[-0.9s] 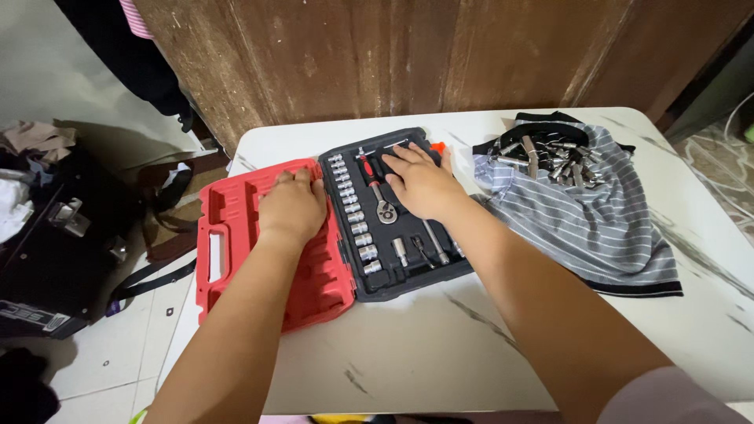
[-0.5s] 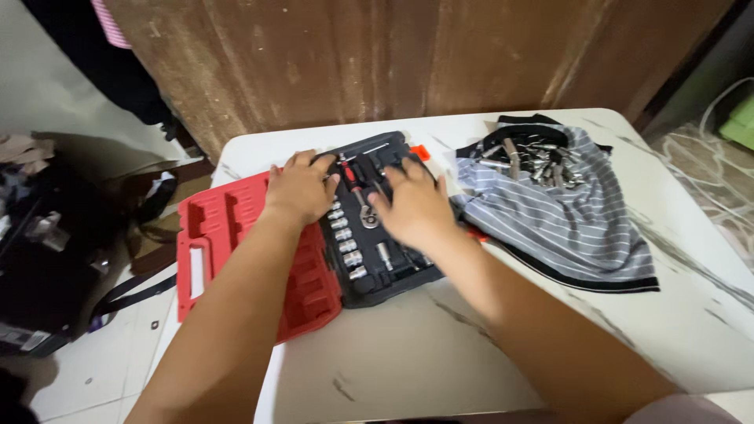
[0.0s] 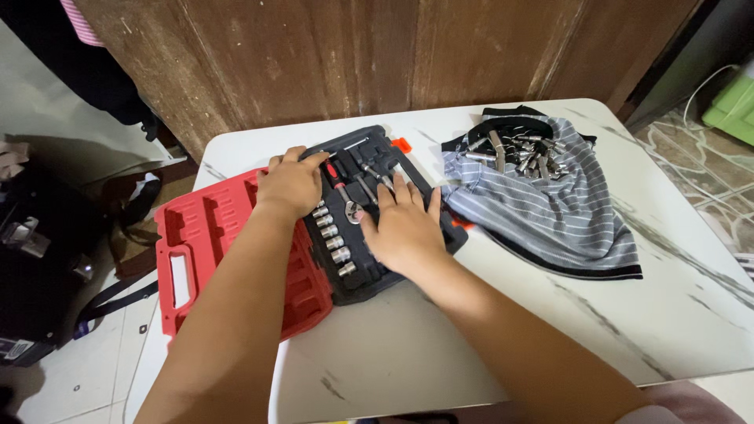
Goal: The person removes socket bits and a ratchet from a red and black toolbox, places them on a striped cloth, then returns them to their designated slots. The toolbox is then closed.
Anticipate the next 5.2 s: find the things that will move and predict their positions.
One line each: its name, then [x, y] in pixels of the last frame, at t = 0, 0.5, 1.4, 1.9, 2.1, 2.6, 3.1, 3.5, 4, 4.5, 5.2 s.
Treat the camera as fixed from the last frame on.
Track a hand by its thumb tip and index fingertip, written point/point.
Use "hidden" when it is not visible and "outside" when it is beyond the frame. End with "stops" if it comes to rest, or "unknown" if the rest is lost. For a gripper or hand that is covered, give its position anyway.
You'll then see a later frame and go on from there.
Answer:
red and black socket set toolbox: [313, 230] [312, 242] [363, 240] [362, 239] [363, 238] [361, 236] [360, 233] [361, 233] [362, 201] [365, 198] [353, 202]
left hand: [317, 174]/[326, 158] [292, 189]/[286, 169] [307, 213]/[280, 199] [327, 194]/[322, 159] [332, 191]/[333, 165] [328, 195]/[326, 166] [312, 195]/[279, 175] [283, 206]/[268, 202] [287, 178]/[267, 169] [291, 174]/[276, 167] [277, 177]/[268, 179]
right hand: [360, 214]/[384, 183] [371, 191]/[362, 179] [380, 172]/[380, 161] [387, 178]/[385, 167] [385, 182]/[384, 167] [390, 181]/[388, 164] [385, 214]/[415, 169] [396, 210]/[431, 178] [395, 178]/[422, 154] [398, 175]/[425, 151] [392, 178]/[409, 149]

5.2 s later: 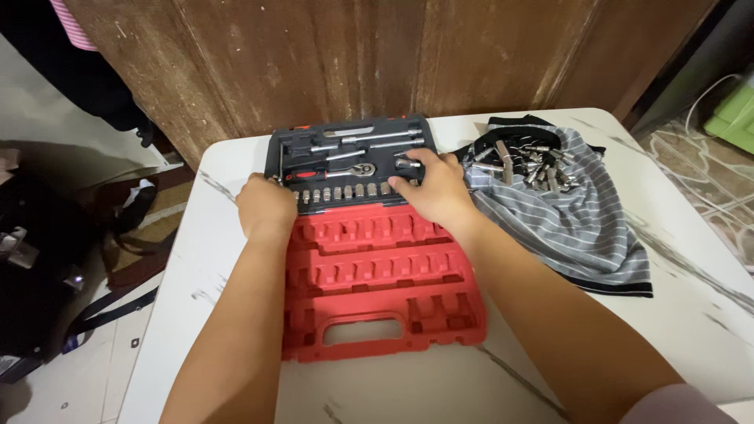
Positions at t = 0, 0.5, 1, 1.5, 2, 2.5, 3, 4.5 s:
red and black socket set toolbox: [356, 208] [356, 196] [371, 192] [370, 194] [367, 212] [367, 212] [367, 212] [357, 205]
left hand: [279, 183]/[270, 185] [274, 166]/[267, 171] [293, 170]/[284, 168] [334, 174]/[302, 155] [371, 215]/[349, 187] [358, 226]/[342, 193] [359, 225]/[342, 194] [339, 206]/[281, 203]
right hand: [395, 185]/[413, 156] [398, 162]/[411, 136] [414, 161]/[426, 136] [391, 185]/[415, 146] [382, 234]/[391, 193] [389, 236]/[395, 200] [389, 236]/[394, 200] [395, 197]/[408, 161]

